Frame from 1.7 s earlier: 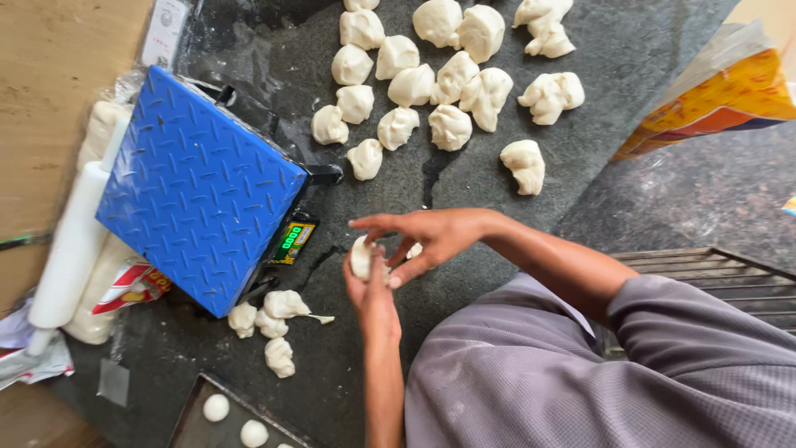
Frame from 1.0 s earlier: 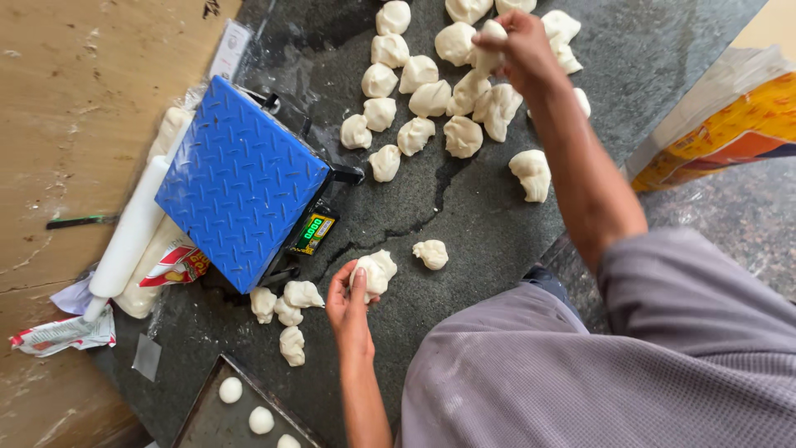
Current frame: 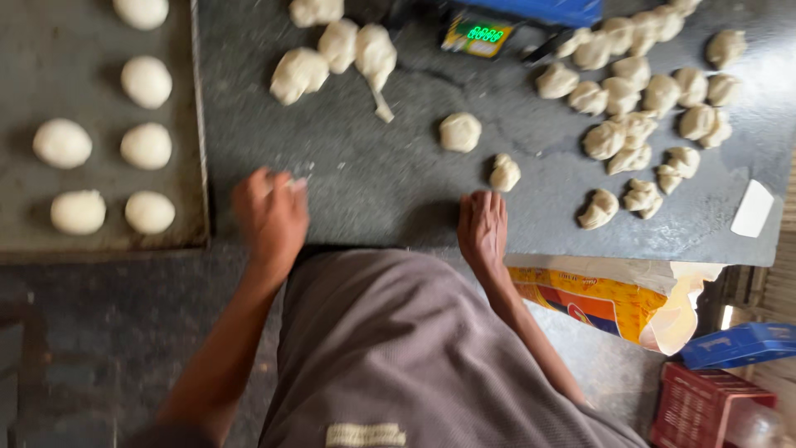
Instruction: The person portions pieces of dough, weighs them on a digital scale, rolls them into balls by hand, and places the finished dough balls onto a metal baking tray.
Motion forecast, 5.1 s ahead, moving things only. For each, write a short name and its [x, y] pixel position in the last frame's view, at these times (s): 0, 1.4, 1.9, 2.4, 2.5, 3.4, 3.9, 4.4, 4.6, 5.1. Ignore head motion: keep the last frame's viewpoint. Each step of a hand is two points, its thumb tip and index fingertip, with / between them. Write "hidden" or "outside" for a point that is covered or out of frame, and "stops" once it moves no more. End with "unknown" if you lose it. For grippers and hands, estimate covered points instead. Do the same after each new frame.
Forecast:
dough ball: [284, 193] [357, 162] [346, 163] [368, 192] [373, 197] [461, 204] [452, 198] [339, 200] [335, 185] [332, 226]
dough ball: [481, 214] [441, 192] [444, 193] [431, 222] [431, 222] [431, 222] [431, 222] [431, 222] [431, 222] [469, 244]
left hand: [295, 186]/[284, 177] [374, 164]/[366, 167] [372, 169]/[363, 159] [379, 193]/[359, 161] [386, 204]/[375, 173] [481, 206]/[473, 195] [445, 185]/[436, 178] [343, 182]/[337, 179] [350, 174]/[332, 162] [354, 226]/[344, 197]
right hand: [459, 199]/[467, 198] [433, 189]/[439, 187] [420, 198]/[427, 194] [459, 186]/[472, 177] [466, 193]/[475, 185] [476, 208]/[480, 195] [505, 246]/[493, 232] [534, 200]/[555, 196] [469, 216]/[474, 203] [453, 228]/[471, 210]

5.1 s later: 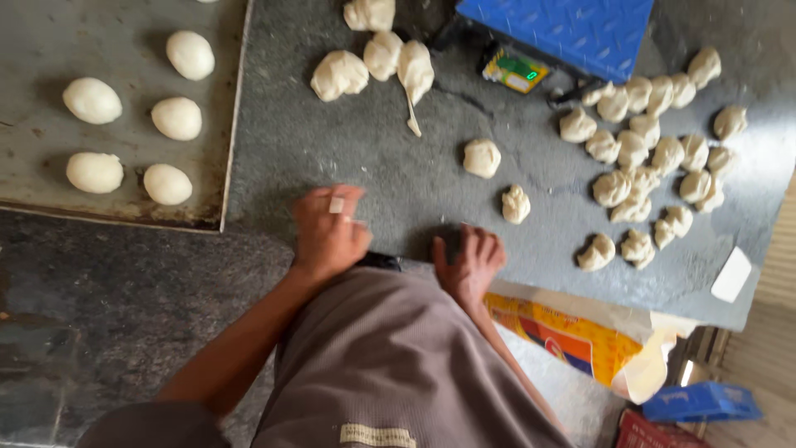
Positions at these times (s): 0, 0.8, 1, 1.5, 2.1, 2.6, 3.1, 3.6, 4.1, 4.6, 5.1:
dough ball: [336, 209] [371, 194] [361, 152] [375, 185] [390, 184] [396, 183] [406, 183] [398, 179] [385, 168] [402, 171] [401, 178]
dough ball: [466, 253] [438, 234] [451, 201] [425, 221] outside outside stops
left hand: [358, 214]/[355, 182] [379, 173]/[373, 168] [388, 162]/[383, 163] [389, 170]/[373, 125] [407, 192]/[398, 158] [414, 196]/[407, 155] [413, 197]/[421, 156] [405, 185]/[407, 152] [400, 161]/[403, 130] [421, 180]/[423, 160] [421, 174]/[420, 163]
right hand: [453, 234]/[474, 220] [427, 205]/[433, 204] [424, 201]/[429, 201] [403, 222]/[414, 192] [543, 4]/outside [436, 218]/[459, 189] [447, 209]/[462, 185] [415, 200]/[434, 170] [402, 183]/[407, 158] [427, 181]/[428, 168] [442, 186]/[440, 178]

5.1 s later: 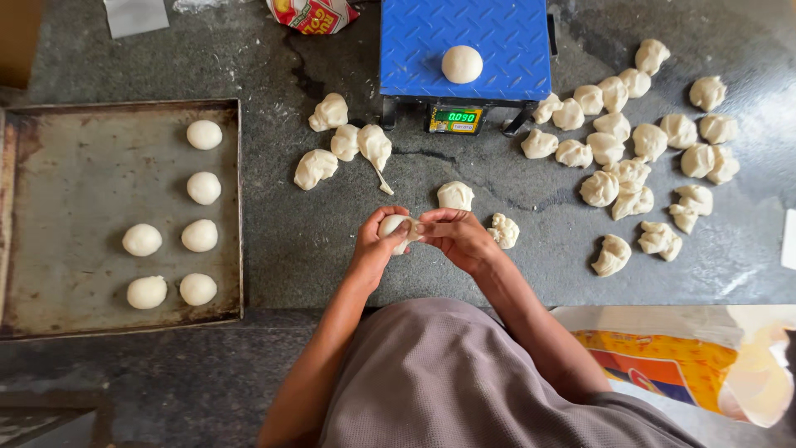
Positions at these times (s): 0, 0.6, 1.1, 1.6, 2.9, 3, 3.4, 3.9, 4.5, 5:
dough ball: [394, 230] [353, 234] [299, 231] [303, 241] [303, 247] [302, 245] [302, 239] stops
dough ball: [461, 63] [461, 63] [461, 63] [461, 63] [461, 63] [461, 63] [451, 65] [454, 73] [412, 83] [412, 83]
left hand: [409, 223]/[407, 214] [367, 231]/[358, 212] [311, 226]/[305, 217] [310, 230]/[306, 225] [309, 236]/[305, 234] [309, 234]/[306, 233] [310, 229]/[305, 228] stops
right hand: [429, 226]/[426, 220] [576, 180]/[524, 114] [580, 178]/[561, 116] [616, 106]/[641, 94] [470, 167]/[466, 157] [467, 138]/[463, 121] [470, 108]/[454, 81] [466, 110]/[455, 105] [494, 150]/[486, 57] [501, 161]/[505, 155]

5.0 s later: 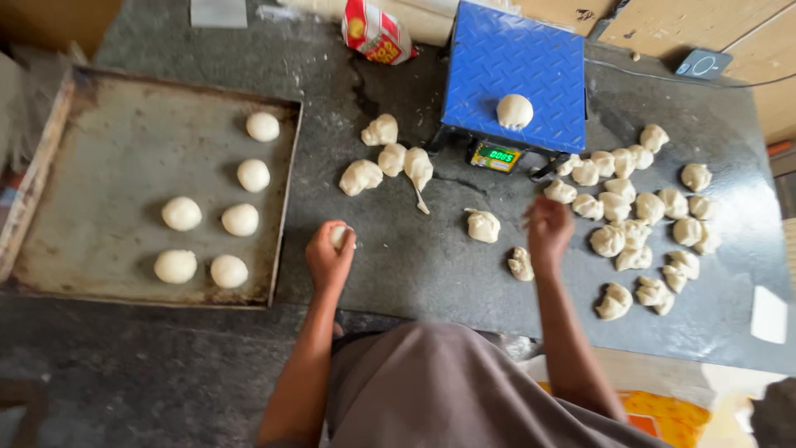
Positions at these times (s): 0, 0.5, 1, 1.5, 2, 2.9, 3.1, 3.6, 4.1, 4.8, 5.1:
dough ball: [341, 236] [373, 260] [395, 260] [418, 245] [409, 254] [416, 289] [387, 275] [214, 207] [218, 144] stops
dough ball: [514, 112] [522, 122] [498, 278] [502, 253] [499, 268] [445, 296] [427, 286] [286, 141] [253, 102] stops
left hand: [354, 231]/[346, 227] [382, 256]/[376, 244] [418, 258]/[406, 245] [432, 240]/[432, 236] [427, 257]/[423, 257] [426, 295]/[433, 262] [399, 287]/[382, 243] [225, 211]/[182, 194] [201, 176]/[144, 170] [306, 141]/[290, 122] [423, 207]/[415, 180]
right hand: [536, 207]/[540, 203] [503, 134]/[515, 116] [469, 280]/[490, 265] [480, 251]/[486, 246] [465, 268]/[473, 266] [436, 302]/[432, 285] [427, 285]/[422, 269] [257, 147]/[257, 122] [312, 179]/[313, 142] [410, 235]/[422, 204] [522, 233]/[531, 214]

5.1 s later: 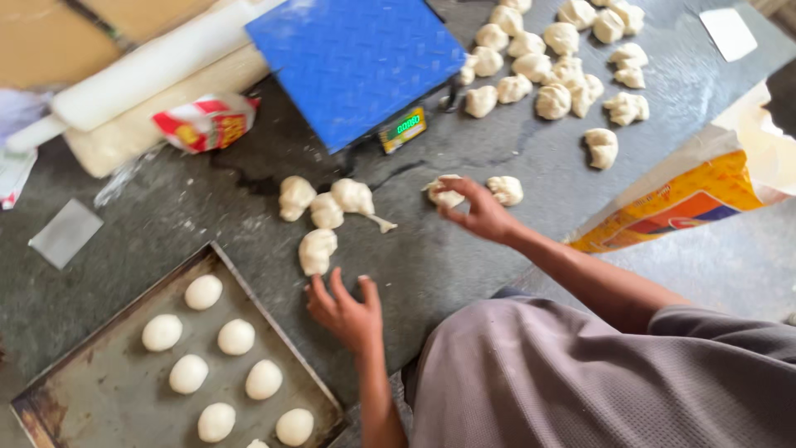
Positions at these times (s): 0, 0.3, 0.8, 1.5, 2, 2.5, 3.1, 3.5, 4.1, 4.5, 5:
dough piece: [532, 66] [532, 66] [502, 86] [520, 143] [476, 162] [456, 162] [386, 352] [364, 333] [392, 325] [406, 317] [427, 287]
dough piece: [527, 46] [527, 46] [527, 46] [527, 46] [527, 46] [521, 61] [546, 183] [504, 218] [486, 246] [495, 258] [478, 273]
left hand: [362, 277]/[334, 270] [360, 279]/[339, 276] [422, 243]/[407, 241] [519, 111]/[507, 122] [527, 128]/[511, 123] [493, 133]/[477, 123] [414, 327]/[379, 329] [383, 324]/[368, 317] [383, 303]/[378, 307] [394, 297]/[389, 303] [422, 280]/[415, 283]
right hand: [444, 210]/[435, 189] [547, 94]/[540, 86] [552, 73]/[550, 47] [551, 122]/[547, 106] [547, 55]/[548, 42] [514, 66]/[521, 58] [536, 165]/[527, 169] [500, 230]/[493, 223] [471, 251]/[467, 241] [468, 254]/[469, 247] [466, 279]/[461, 269]

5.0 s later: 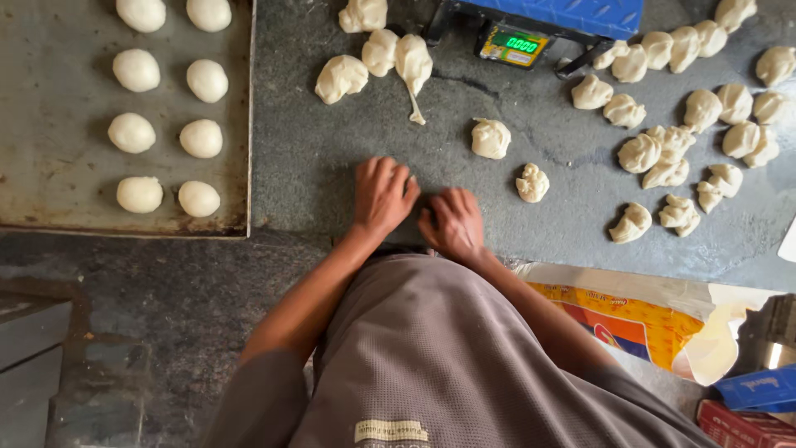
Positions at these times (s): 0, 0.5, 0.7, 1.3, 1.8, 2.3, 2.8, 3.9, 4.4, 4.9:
dough piece: [391, 189] [398, 193] [398, 192] [494, 136] [472, 175] [449, 202] [442, 197] [307, 201] [324, 185] [322, 193]
dough piece: [448, 218] [463, 203] [463, 203] [463, 203] [463, 203] [463, 203] [463, 203] [490, 237] [486, 215] [490, 220]
left hand: [401, 175]/[393, 172] [415, 192]/[406, 177] [415, 196]/[409, 169] [500, 119]/[505, 124] [481, 157]/[491, 158] [471, 203]/[464, 201] [462, 194]/[458, 186] [333, 198]/[317, 178] [335, 175]/[322, 177] [336, 187]/[321, 177]
right hand: [433, 212]/[438, 201] [485, 156]/[510, 132] [489, 159]/[512, 141] [498, 171]/[503, 159] [510, 208]/[518, 166] [472, 215]/[479, 185] [500, 203]/[504, 188] [469, 227]/[489, 212] [461, 208]/[471, 201] [472, 223]/[489, 207]

